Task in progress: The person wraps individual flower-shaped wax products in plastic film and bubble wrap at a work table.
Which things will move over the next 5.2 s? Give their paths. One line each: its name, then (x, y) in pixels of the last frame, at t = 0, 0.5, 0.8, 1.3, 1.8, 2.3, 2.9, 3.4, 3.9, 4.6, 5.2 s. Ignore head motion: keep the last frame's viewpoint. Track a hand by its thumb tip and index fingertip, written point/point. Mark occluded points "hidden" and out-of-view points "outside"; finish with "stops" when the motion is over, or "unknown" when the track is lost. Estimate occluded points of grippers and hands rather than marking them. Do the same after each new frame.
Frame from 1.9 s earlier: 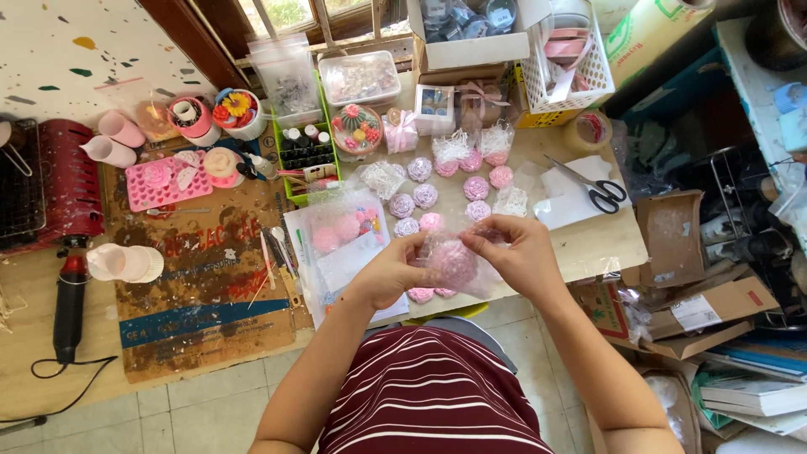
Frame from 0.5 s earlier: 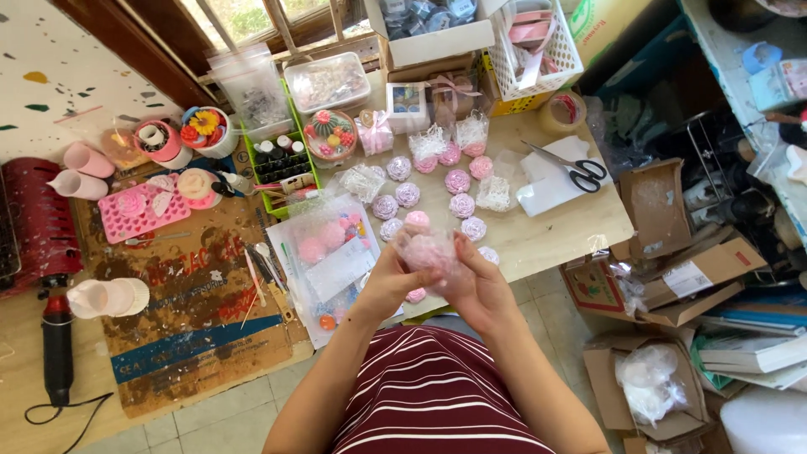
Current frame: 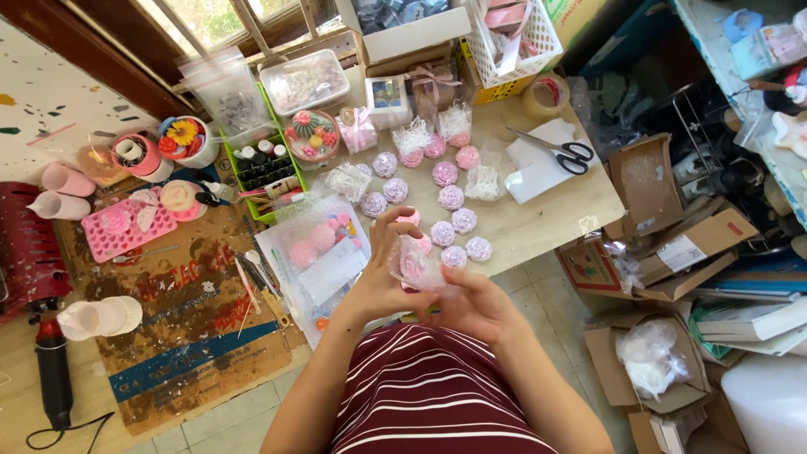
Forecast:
pink wax flower: (414, 266) (432, 257) (435, 261) (410, 233) (418, 224) (420, 233) (435, 225) (422, 236) (423, 237) (410, 242) (420, 239)
bubble wrap sheet: (417, 266) (433, 255) (432, 261) (404, 244) (388, 279) (395, 272) (397, 281) (396, 288) (402, 284) (398, 279) (405, 282)
left hand: (435, 296)/(418, 235) (431, 314)/(412, 217) (426, 277)/(426, 240) (343, 219)/(411, 206) (377, 242)/(413, 210) (381, 259)/(415, 214) (382, 257)/(418, 215) (384, 257)/(417, 215) (380, 262)/(416, 219) (400, 246)/(410, 226) (394, 262)/(414, 218)
right hand: (447, 265)/(415, 262) (458, 268)/(451, 236) (464, 241)/(434, 253) (430, 272)/(435, 254) (449, 243)/(436, 221) (485, 201)/(517, 188) (429, 251)/(457, 195) (417, 262)/(439, 209) (470, 202)/(443, 219) (425, 267)/(414, 258) (420, 264)/(420, 258)

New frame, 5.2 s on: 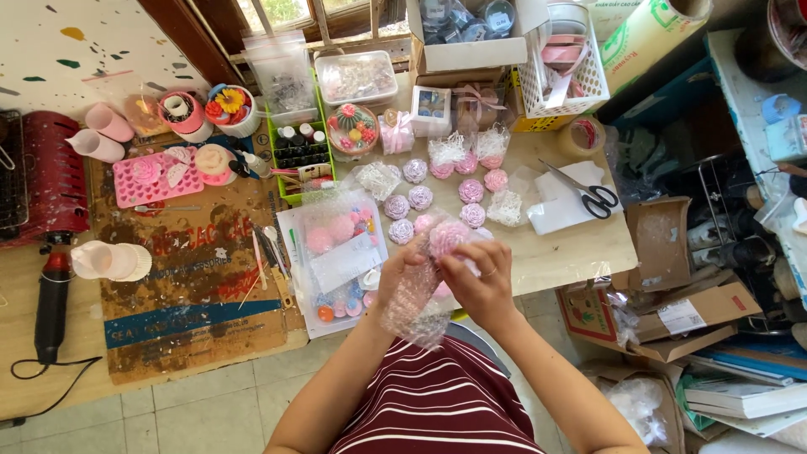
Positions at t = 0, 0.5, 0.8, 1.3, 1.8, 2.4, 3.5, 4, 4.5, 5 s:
pink wax flower: (449, 241) (441, 234) (443, 238) (439, 247) (443, 252) (450, 249) (447, 267) (456, 261) (462, 260) (463, 250)
bubble wrap sheet: (426, 280) (423, 267) (439, 248) (442, 248) (448, 256) (452, 253) (447, 267) (456, 261) (463, 260) (465, 250)
piece of clear tape: hidden hidden hidden hidden hidden hidden hidden hidden (550, 257) (488, 241)
left hand: (419, 258)/(446, 221) (420, 236)/(437, 229) (402, 232)/(438, 222) (451, 270)/(444, 228) (450, 275)/(447, 237) (443, 265)/(447, 218) (455, 238)/(453, 238) (462, 230)/(459, 228) (462, 221)/(452, 220) (461, 220)/(452, 213)
right hand: (444, 265)/(446, 259) (407, 330)/(425, 273) (446, 286)/(445, 271) (465, 247)/(461, 249) (472, 238)/(465, 240) (477, 257)/(472, 251) (513, 316)/(495, 310) (514, 303)/(511, 303) (541, 270)/(548, 267) (492, 253)/(536, 225)

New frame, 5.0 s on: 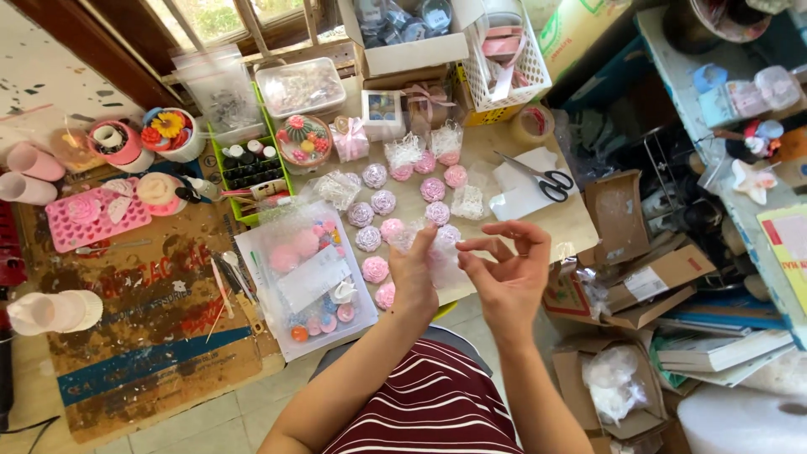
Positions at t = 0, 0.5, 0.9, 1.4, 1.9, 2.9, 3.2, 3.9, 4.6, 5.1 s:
pink wax flower: (438, 256) (431, 252) (435, 238) (451, 252) (460, 255) (454, 265) (455, 249) (525, 215) (535, 203) (510, 265)
bubble wrap sheet: (439, 256) (432, 252) (436, 238) (457, 251) (463, 255) (455, 267) (455, 246) (525, 215) (536, 202) (511, 264)
clear plastic box with white paper shreds: (469, 201) (469, 201) (469, 201) (469, 201) (469, 201) (469, 201) (469, 201) (468, 199) (488, 225) (482, 269)
piece of clear tape: (459, 247) (437, 251) (460, 245) (492, 239) (488, 250) hidden hidden hidden hidden hidden
left hand: (431, 227)/(422, 221) (427, 225)/(425, 226) (449, 247)/(432, 234) (473, 279)/(448, 231) (481, 290)/(461, 231) (457, 290)/(454, 244) (466, 264)/(435, 220) (454, 215)/(463, 166) (493, 246)/(504, 191) (479, 294)/(494, 233)
right hand: (465, 259)/(503, 225) (434, 261)/(482, 230) (460, 250)/(513, 218) (512, 225)/(510, 224) (507, 230)/(505, 228) (466, 265)/(468, 249) (464, 261)/(463, 248) (541, 216)/(516, 201) (534, 229)/(553, 179) (519, 291)/(513, 247)

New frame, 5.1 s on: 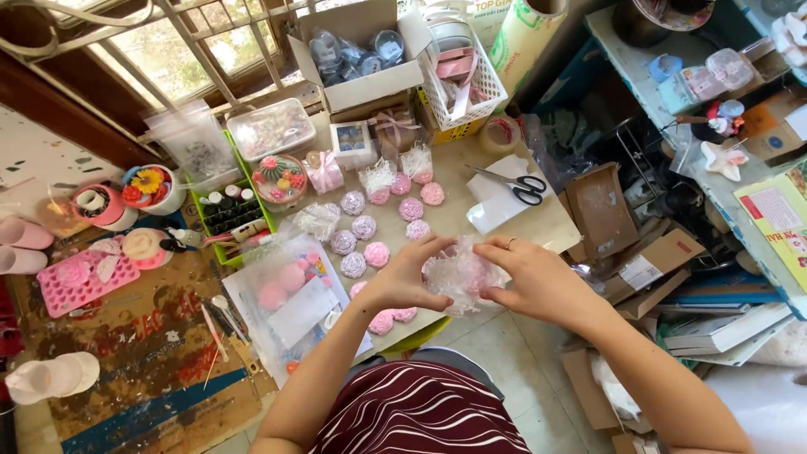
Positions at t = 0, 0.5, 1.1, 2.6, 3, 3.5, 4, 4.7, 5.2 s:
pink wax flower: (470, 271) (461, 297) (447, 301) (463, 283) (460, 296) (470, 304) (456, 311) (454, 312) (439, 293)
bubble wrap sheet: (472, 270) (461, 293) (447, 298) (466, 281) (462, 294) (471, 301) (458, 307) (455, 311) (442, 292)
clear plastic box with white paper shreds: (453, 277) (456, 295) (447, 301) (467, 283) (463, 299) (471, 303) (458, 305) (459, 312) (445, 293)
left hand: (447, 303)/(455, 242) (446, 306)/(461, 252) (444, 298)/(462, 254) (434, 282)/(426, 214) (435, 293)/(459, 260) (448, 306)/(452, 258) (435, 309)/(442, 242) (457, 350)/(450, 289) (453, 312)/(443, 250)
right hand: (482, 296)/(472, 254) (466, 298)/(463, 279) (461, 308)/(454, 284) (473, 303)/(513, 220) (479, 318)/(479, 252) (506, 314)/(503, 253) (490, 320)/(492, 265) (479, 273)/(465, 263) (472, 249)/(467, 227)

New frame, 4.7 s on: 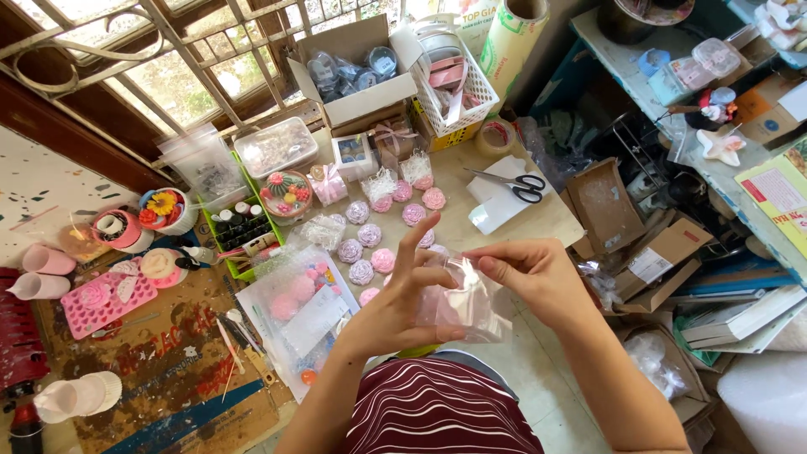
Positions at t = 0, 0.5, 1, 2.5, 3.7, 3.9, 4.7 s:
pink wax flower: (459, 303) (444, 287) (446, 275) (440, 275) (449, 237) (459, 253) (445, 162)
bubble wrap sheet: (460, 301) (447, 286) (447, 274) (443, 274) (449, 236) (459, 252) (445, 162)
clear plastic box with white paper shreds: (464, 303) (450, 287) (451, 273) (446, 274) (451, 235) (460, 252) (447, 160)
left hand: (464, 339)/(453, 279) (458, 304)/(445, 245) (464, 280)/(441, 229) (440, 289)/(431, 227) (453, 251)/(434, 203) (465, 264)/(442, 230) (344, 301)/(334, 297)
right hand: (481, 264)/(468, 257) (473, 242)/(468, 222) (473, 261)/(462, 236) (483, 277)/(471, 242) (464, 253)/(476, 201) (464, 275)/(473, 224) (455, 171)/(442, 142)

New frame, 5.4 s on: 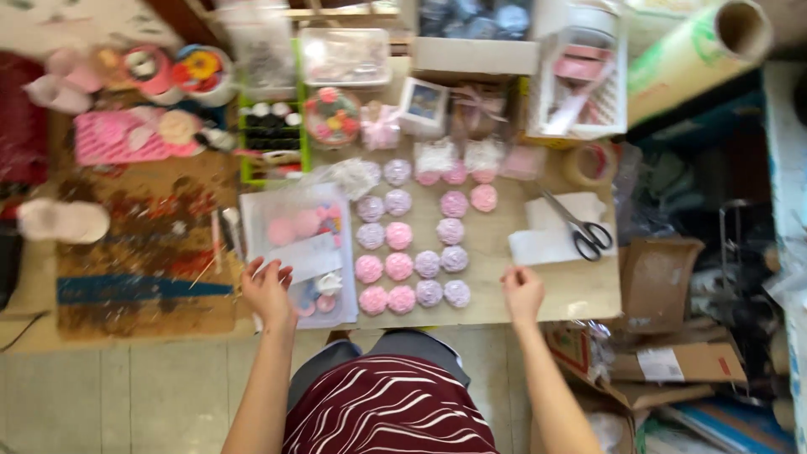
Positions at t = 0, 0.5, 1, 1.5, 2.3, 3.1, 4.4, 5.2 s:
bubble wrap sheet: (298, 209) (298, 209) (298, 217) (305, 221) (304, 292) (358, 248) (367, 265) (370, 316)
pink wax flower: (454, 203) (454, 203) (454, 203) (454, 203) (454, 203) (454, 203) (365, 308) (369, 300)
left hand: (276, 263)/(263, 259) (271, 273)/(260, 263) (289, 219)/(259, 200) (292, 205)/(280, 200) (271, 232)/(311, 258) (351, 268)/(342, 214) (339, 271)/(364, 239) (366, 305)/(394, 274)
right hand: (507, 269)/(505, 271) (335, 212)/(343, 217) (348, 250)/(350, 245) (329, 271)/(337, 259) (318, 310)/(324, 306) (442, 210)/(474, 197) (344, 326)/(389, 298) (419, 232)/(443, 188)

